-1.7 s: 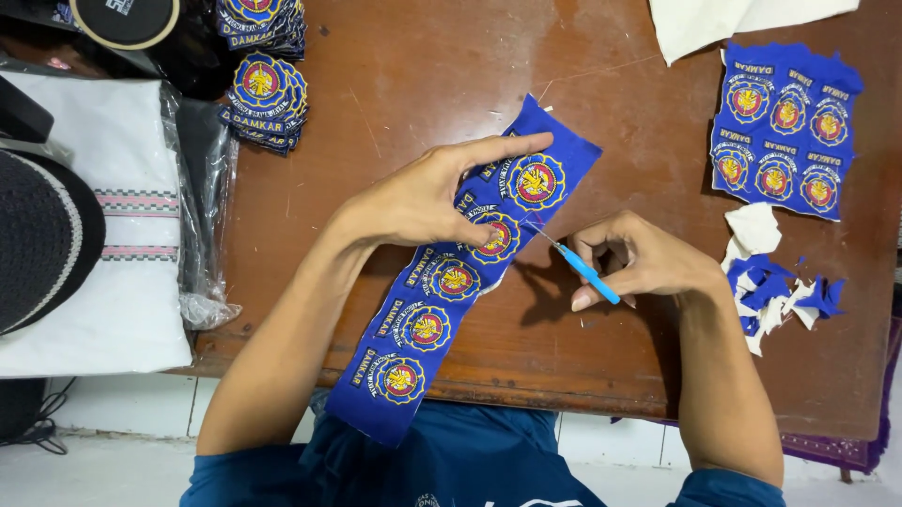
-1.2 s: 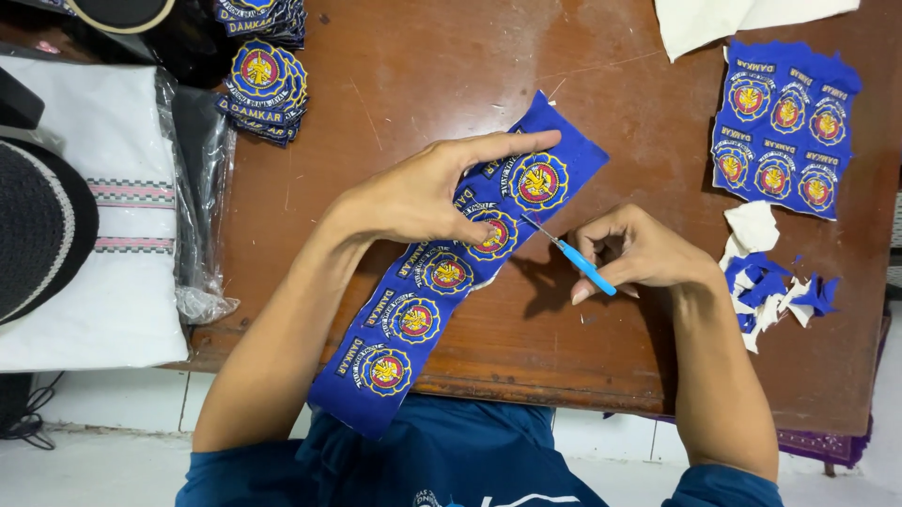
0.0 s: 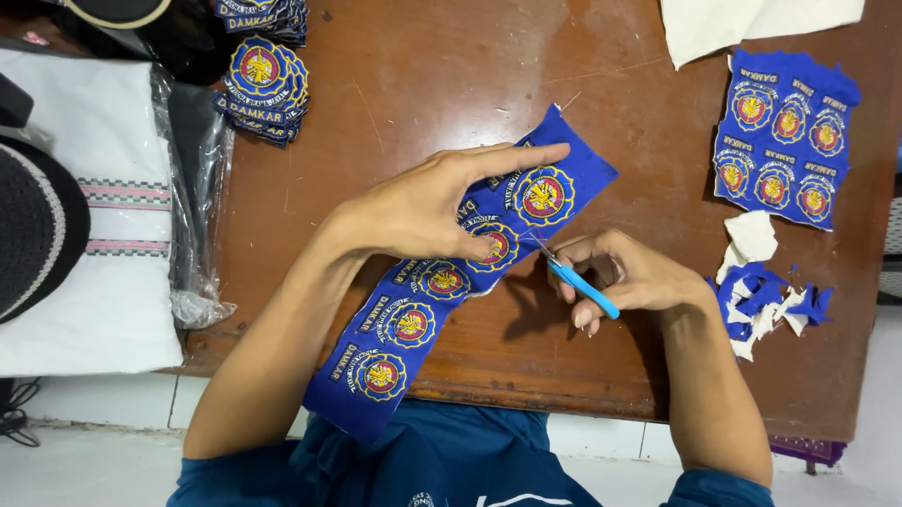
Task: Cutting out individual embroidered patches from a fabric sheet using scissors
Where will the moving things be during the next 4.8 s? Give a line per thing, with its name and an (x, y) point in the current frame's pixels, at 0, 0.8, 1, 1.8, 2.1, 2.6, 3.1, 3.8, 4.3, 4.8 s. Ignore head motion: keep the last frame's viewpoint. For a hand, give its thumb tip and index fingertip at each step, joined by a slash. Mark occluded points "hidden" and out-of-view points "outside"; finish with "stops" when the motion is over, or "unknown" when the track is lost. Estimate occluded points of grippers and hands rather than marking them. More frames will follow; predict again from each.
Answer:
blue-handled scissors: (567, 273) (557, 269) (561, 268) (562, 269) (561, 268) (556, 264) (559, 266) (550, 264) stops
blue fabric strip of embroidered patches: (437, 280) (433, 280) (432, 279) (425, 272) stops
left hand: (499, 253)/(567, 151) (491, 252)/(562, 143) (489, 249)/(559, 137) (480, 242)/(546, 127) (476, 238)/(543, 125) (479, 241)/(545, 127) (476, 239)/(541, 123) (481, 244)/(548, 133) (488, 251)/(554, 141) (483, 245)/(552, 137)
right hand: (572, 324)/(570, 302) (565, 315)/(564, 296) (566, 314)/(571, 296) (562, 317)/(581, 304) (560, 315)/(582, 303) (554, 313)/(580, 301) (561, 315)/(571, 301) (548, 309)/(567, 298) stops

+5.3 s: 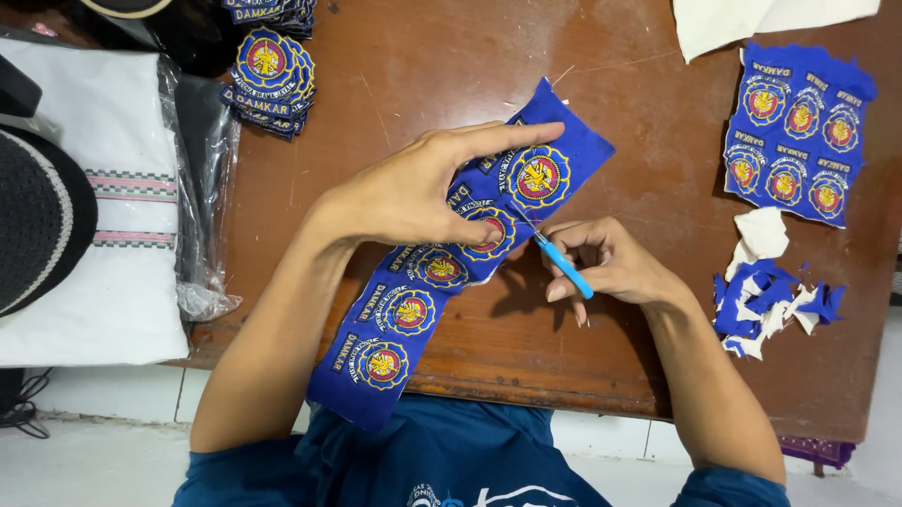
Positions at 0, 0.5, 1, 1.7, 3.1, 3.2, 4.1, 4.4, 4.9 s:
blue-handled scissors: (552, 253) (561, 219) (565, 220) (546, 232) (558, 246) stops
blue fabric strip of embroidered patches: (433, 268) (424, 264) (425, 255) (448, 234) (442, 257) (441, 257) (449, 263) (453, 268) (442, 255)
left hand: (488, 232)/(559, 129) (464, 197)/(555, 137) (468, 208)/(470, 233) (533, 158)/(530, 150) (504, 230)/(557, 158) (505, 231)/(556, 162) (510, 237)/(565, 169) (511, 241)/(573, 177) (497, 221)/(557, 144)
right hand: (547, 298)/(567, 288) (570, 228)/(592, 218) (578, 214)/(609, 226) (534, 258)/(562, 256) (550, 286)/(575, 280) (552, 289)/(574, 282) (558, 297)/(565, 289) stops

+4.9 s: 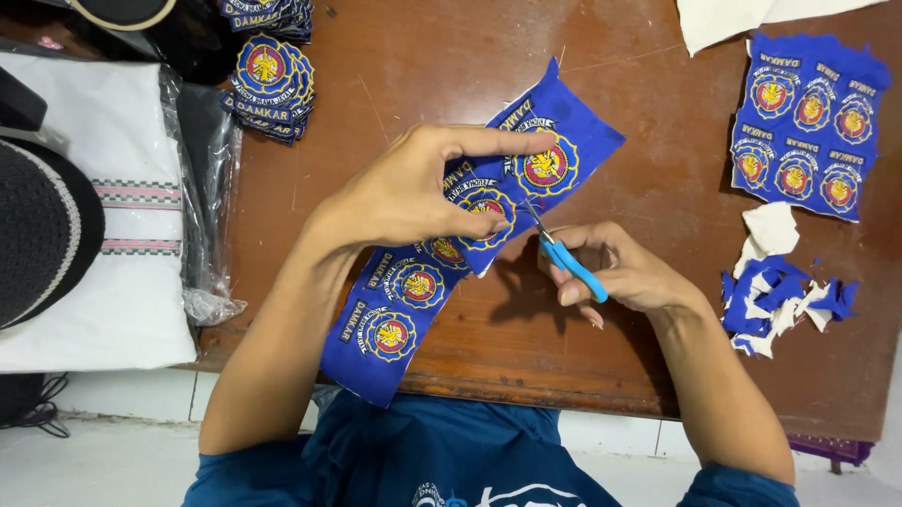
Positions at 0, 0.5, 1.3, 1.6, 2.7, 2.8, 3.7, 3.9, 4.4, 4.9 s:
blue-handled scissors: (558, 252) (559, 249) (559, 247) (563, 253) (558, 252) (557, 253) (559, 256) (559, 256) (563, 254) (610, 209)
blue fabric strip of embroidered patches: (438, 256) (435, 255) (442, 263) (448, 269) (451, 274) (450, 274) (458, 285) (462, 287) (463, 295) (481, 277)
left hand: (493, 222)/(552, 143) (491, 220)/(545, 140) (493, 235)/(560, 157) (510, 247)/(571, 171) (518, 259)/(578, 178) (519, 260)/(576, 175) (536, 280)/(588, 193) (540, 286)/(592, 205) (538, 293)/(596, 202) (571, 215)/(563, 86)
right hand: (558, 299)/(569, 288) (550, 292)/(582, 291) (552, 289)/(579, 290) (565, 294)/(573, 291) (551, 293)/(559, 292) (548, 291)/(559, 293) (562, 296)/(548, 265) (565, 295)/(538, 258) (570, 297)/(562, 278) (574, 237)/(585, 217)

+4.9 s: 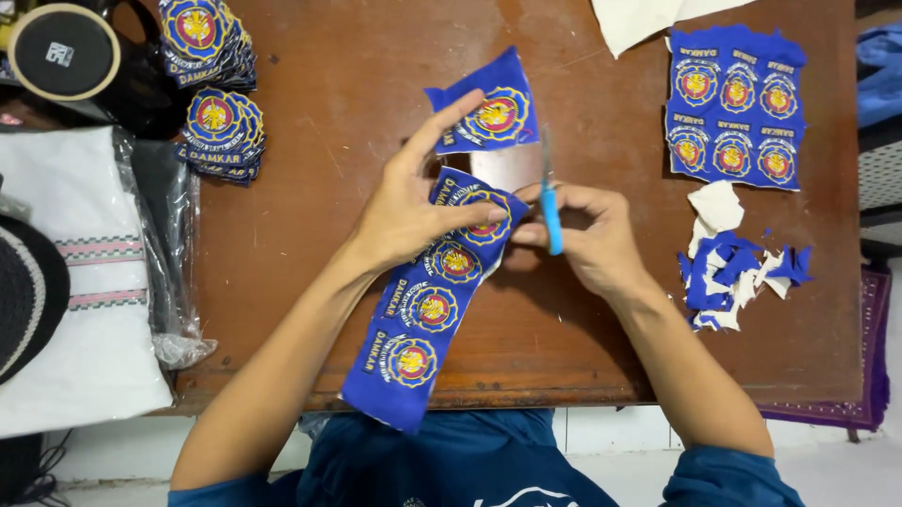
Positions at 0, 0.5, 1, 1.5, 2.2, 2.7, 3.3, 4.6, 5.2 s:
blue-handled scissors: (548, 204) (615, 153) (849, 96) (640, 168) (545, 197) (554, 201) (547, 199) (564, 168) (554, 201)
blue fabric strip of embroidered patches: (437, 284) (521, 212) (709, 92) (694, 94) stops
single blue embroidered patch with white backing: (486, 107) (410, 60) (432, 94) (478, 136) (439, 130) (440, 140) (443, 129) (496, 190) (468, 206)
left hand: (505, 215)/(480, 98) (424, 110)/(398, 53) (423, 110)/(428, 74) (460, 141)/(456, 105) (463, 148)/(442, 118) (448, 163)/(445, 143) (437, 145)/(452, 102) (508, 205)/(493, 135) (481, 185)/(484, 178)
right hand: (518, 235)/(527, 215) (566, 173)/(599, 168) (793, 89)/(805, 128) (602, 197)/(650, 208) (524, 232)/(546, 219) (534, 234)/(541, 213) (526, 240)/(547, 219) (535, 193)/(572, 192) (545, 233)/(566, 214)

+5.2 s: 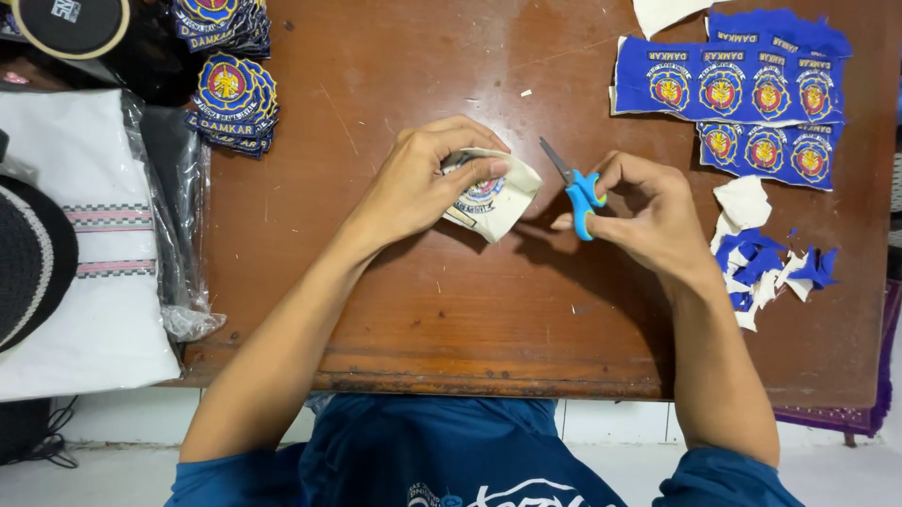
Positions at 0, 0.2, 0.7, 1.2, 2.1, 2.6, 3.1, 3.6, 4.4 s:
blue-handled scissors: (579, 190) (581, 201) (576, 180) (563, 190) (555, 202) (564, 211) (560, 219) (572, 225) (563, 234)
single blue embroidered patch with white backing: (490, 192) (482, 171) (494, 151) (483, 176) (475, 186) (478, 190) (485, 195) stops
left hand: (505, 170)/(509, 163) (491, 144)/(497, 138) (502, 153)/(499, 151) (504, 151)/(505, 148) (506, 150)/(512, 150) (503, 154)/(513, 154) (506, 171)/(516, 168) (513, 179)/(507, 174) (511, 184)/(507, 177)
right hand: (567, 223)/(591, 205) (579, 240)/(607, 209) (587, 193)/(624, 180) (570, 207)/(603, 189) (560, 228)/(588, 207) (574, 245)/(591, 225) (572, 249)/(589, 235) (572, 260)/(604, 245) (566, 263)/(605, 256)

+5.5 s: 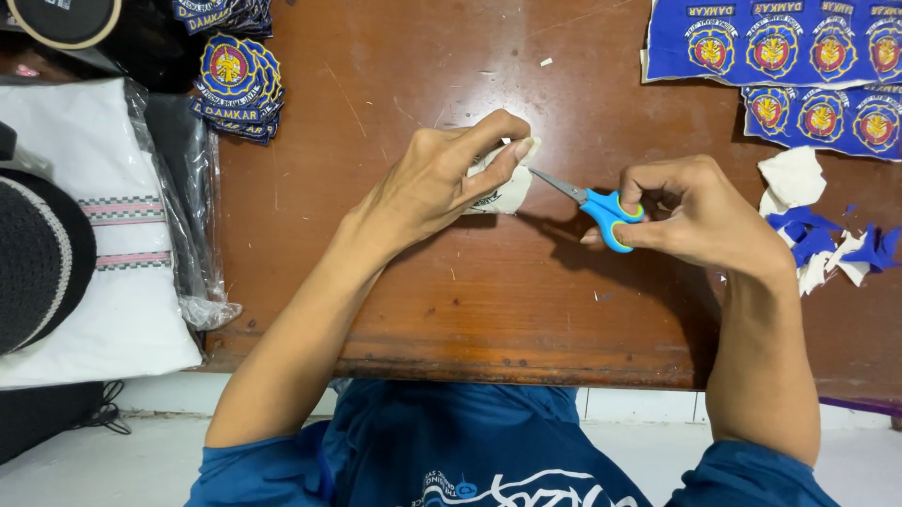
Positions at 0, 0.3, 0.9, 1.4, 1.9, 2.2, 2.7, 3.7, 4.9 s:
blue-handled scissors: (596, 206) (591, 213) (584, 213) (584, 215) (584, 215) (587, 219) (584, 219) (584, 221) (610, 204)
single blue embroidered patch with white backing: (503, 182) (503, 183) (501, 189) (500, 190) (504, 198) (506, 201) (505, 206) (508, 212) (500, 201)
left hand: (523, 156)/(518, 149) (524, 157)/(519, 151) (524, 165)/(522, 157) (523, 160)/(519, 154) (528, 171)/(528, 161) (531, 171)/(529, 164) (533, 170)/(532, 166) (538, 178)/(538, 178) (527, 154)/(516, 158)
right hand: (611, 232)/(640, 225) (599, 244)/(639, 232) (588, 241)/(630, 234) (593, 247)/(633, 234) (596, 240)/(636, 233) (592, 251)/(640, 235) (595, 246)/(634, 237) (585, 248)/(637, 236) (598, 251)/(641, 233)

